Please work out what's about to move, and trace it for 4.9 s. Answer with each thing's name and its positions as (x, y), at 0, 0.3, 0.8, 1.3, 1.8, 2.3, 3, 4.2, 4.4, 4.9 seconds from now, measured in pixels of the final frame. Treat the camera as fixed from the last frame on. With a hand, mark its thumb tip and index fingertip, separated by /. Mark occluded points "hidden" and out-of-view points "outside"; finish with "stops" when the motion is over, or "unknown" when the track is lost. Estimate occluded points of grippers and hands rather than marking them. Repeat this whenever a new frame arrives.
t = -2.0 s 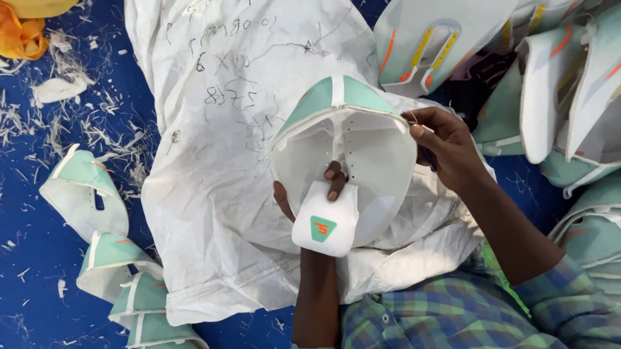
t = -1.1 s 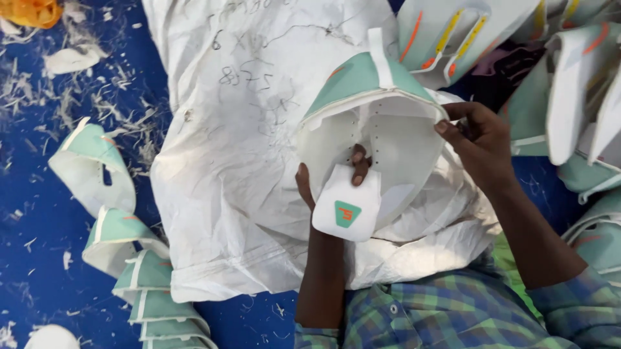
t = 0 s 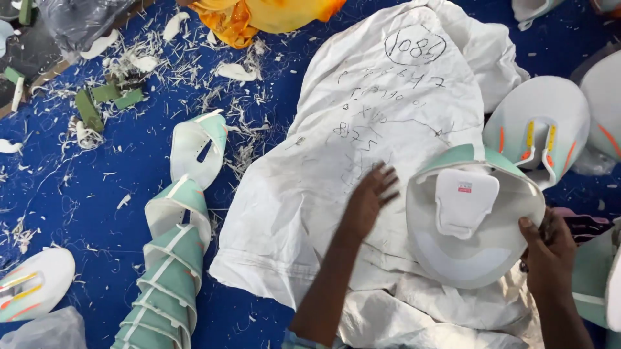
mint and white shoe upper: (473, 213) (474, 209) (479, 214) (476, 203) (477, 203) (476, 204) (472, 203) (459, 207) (480, 185) (476, 188)
left hand: (375, 174)/(384, 163) (319, 77)/(326, 65) (393, 169)/(395, 154) (389, 189)/(394, 181) (387, 191)/(392, 183) (385, 191)/(391, 183) (384, 192)/(390, 184) (402, 179)/(398, 180) (386, 156)/(385, 165) (411, 173)/(404, 145)
right hand: (523, 222)/(528, 211) (519, 228)/(526, 217) (519, 224)/(531, 209) (505, 222)/(525, 205) (507, 222)/(526, 206) (507, 222)/(526, 204) (505, 220)/(524, 200) (503, 216)/(519, 194) (526, 206)/(546, 185) (528, 196)/(543, 177)

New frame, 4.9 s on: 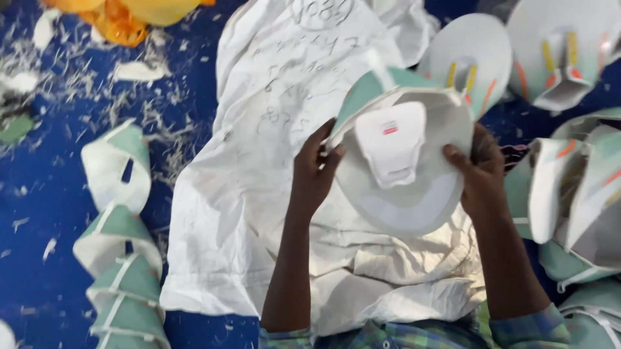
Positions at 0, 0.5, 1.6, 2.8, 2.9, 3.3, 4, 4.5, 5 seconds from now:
mint and white shoe upper: (403, 150) (397, 167) (362, 166) (389, 200) (391, 189) (379, 161) (324, 120) (314, 117) (343, 127)
small dark thread snips: hidden hidden hidden (417, 180) (434, 171) (459, 143) (431, 168) (433, 164) (423, 155)
left hand: (338, 150)/(324, 121) (335, 169)/(323, 187) (333, 165)/(327, 167) (368, 129)/(371, 105) (315, 129)/(304, 104) (307, 166)/(325, 149) (270, 156)/(274, 132) (328, 187)/(325, 167) (333, 181)/(334, 165)
right hand: (451, 146)/(462, 123) (443, 153)/(450, 130) (415, 200)/(415, 180) (396, 194)/(396, 164) (409, 183)/(407, 159) (438, 137)/(427, 124) (412, 160)/(409, 140) (427, 136)/(411, 123) (397, 157)/(399, 131)

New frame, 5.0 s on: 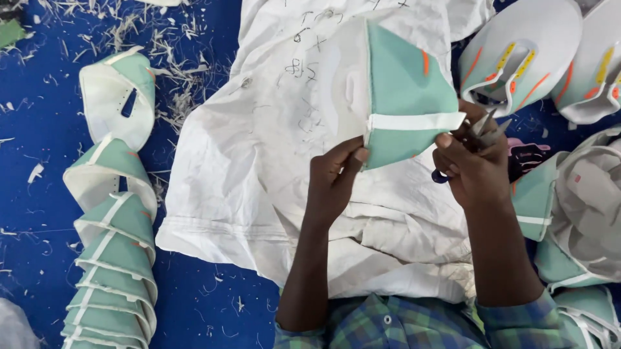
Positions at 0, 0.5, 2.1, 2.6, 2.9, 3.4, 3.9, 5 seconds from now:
mint and white shoe upper: (388, 95) (373, 124) hidden hidden hidden hidden hidden hidden
mint and white shoe upper: hidden hidden hidden (620, 220) (441, 83) (357, 148) (332, 150) (418, 154)
mint and white shoe upper: hidden hidden hidden hidden (495, 113) (439, 129) (446, 127) (497, 145)
mint and white shoe upper: hidden hidden hidden hidden (589, 128) (522, 137) (522, 137) hidden
small dark thread snips: (474, 141) (458, 157) hidden hidden (455, 192) (439, 174) hidden hidden
left hand: (364, 153)/(367, 136) (348, 148)/(343, 118) (330, 140)/(339, 129) (381, 153)/(388, 142) (382, 177)/(380, 127) (344, 179)/(344, 163) (306, 178)/(295, 155) (376, 159)/(365, 133)
right hand: (442, 138)/(452, 110) (433, 160)/(438, 130) unknown

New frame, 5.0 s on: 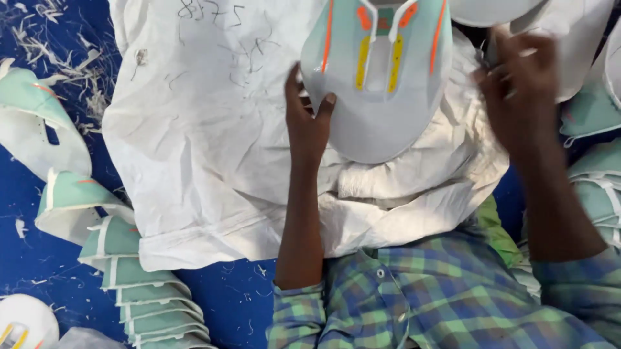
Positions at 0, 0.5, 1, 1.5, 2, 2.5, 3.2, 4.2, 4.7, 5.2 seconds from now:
mint and white shoe upper: (378, 66) (366, 72) (367, 74) (371, 72) (372, 74) (374, 76) (371, 76) stops
small dark thread snips: hidden (396, 100) (395, 101) (390, 101) (373, 96) (375, 97) (384, 93) (377, 95) (370, 128) (454, 79)
left hand: (330, 95)/(303, 67) (373, 109)/(370, 106) (373, 112)/(371, 109) (349, 106)/(347, 102) (347, 97)/(346, 87) (358, 99)/(355, 98) (270, 116)/(239, 100) (298, 116)/(294, 124) (330, 115)/(297, 88) (321, 123)/(300, 96)
right hand: (477, 72)/(490, 38) (393, 110)/(394, 86) (387, 108)/(395, 94) (384, 106)/(394, 94) (374, 107)/(377, 94) (376, 103)/(380, 92) (376, 98)/(385, 91) (375, 103)/(381, 91) (370, 142)/(370, 123) (427, 81)/(427, 54)

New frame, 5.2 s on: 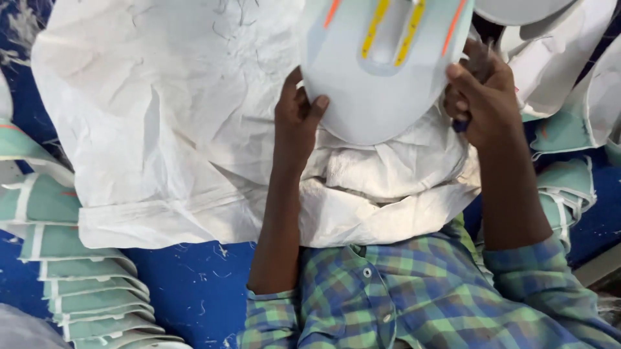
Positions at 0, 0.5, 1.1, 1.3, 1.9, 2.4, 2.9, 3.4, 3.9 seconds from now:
mint and white shoe upper: (386, 53) (354, 32) (358, 32) (427, 71) (409, 88) (402, 88) (395, 89) (403, 77) (411, 75)
small dark thread snips: (477, 73) (464, 44) (428, 82) (504, 90) (398, 102) (341, 97) (341, 108) (353, 100) (348, 121)
left hand: (324, 100)/(305, 66) (330, 119)/(314, 79) (351, 114)/(347, 71) (358, 125)/(347, 90) (317, 76)/(314, 79) (307, 86)/(303, 86) (295, 95)/(293, 92) (322, 129)/(314, 131) (322, 128)/(313, 115)
right hand: (452, 70)/(452, 42) (411, 50)/outside (399, 86)/(409, 17) (446, 89)/(461, 34) (371, 115)/(375, 75) (330, 101)/(327, 82) (331, 115)/(331, 99) (337, 112)/(341, 87) (338, 133)/(339, 110)

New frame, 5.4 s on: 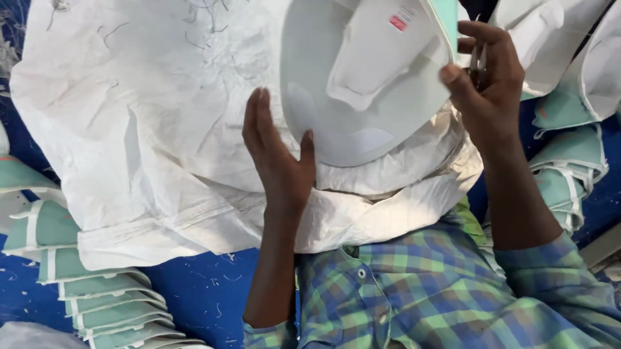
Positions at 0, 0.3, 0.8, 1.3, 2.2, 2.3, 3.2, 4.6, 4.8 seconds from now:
mint and white shoe upper: (367, 68) (361, 69) (361, 61) (358, 68) (359, 73) (337, 74) (367, 71) (387, 69) (381, 68)
small dark thread snips: (477, 66) (458, 86) (384, 109) (379, 111) (378, 134) (366, 148) (474, 81) (312, 32) (341, 36)
left hand: (317, 131)/(279, 96) (372, 109)/(356, 85) (352, 89)/(348, 88) (355, 97)/(350, 94) (262, 97)/(205, 73) (292, 88)/(255, 63) (357, 78)/(350, 60) (294, 50)/(296, 46) (276, 57)/(279, 53)
right hand: (448, 70)/(457, 39) (422, 89)/(444, 44) (377, 118)/(384, 92) (370, 116)/(371, 97) (363, 146)/(353, 116) (364, 154)/(352, 133) (444, 73)/(457, 52) (322, 57)/(317, 30) (336, 51)/(340, 31)

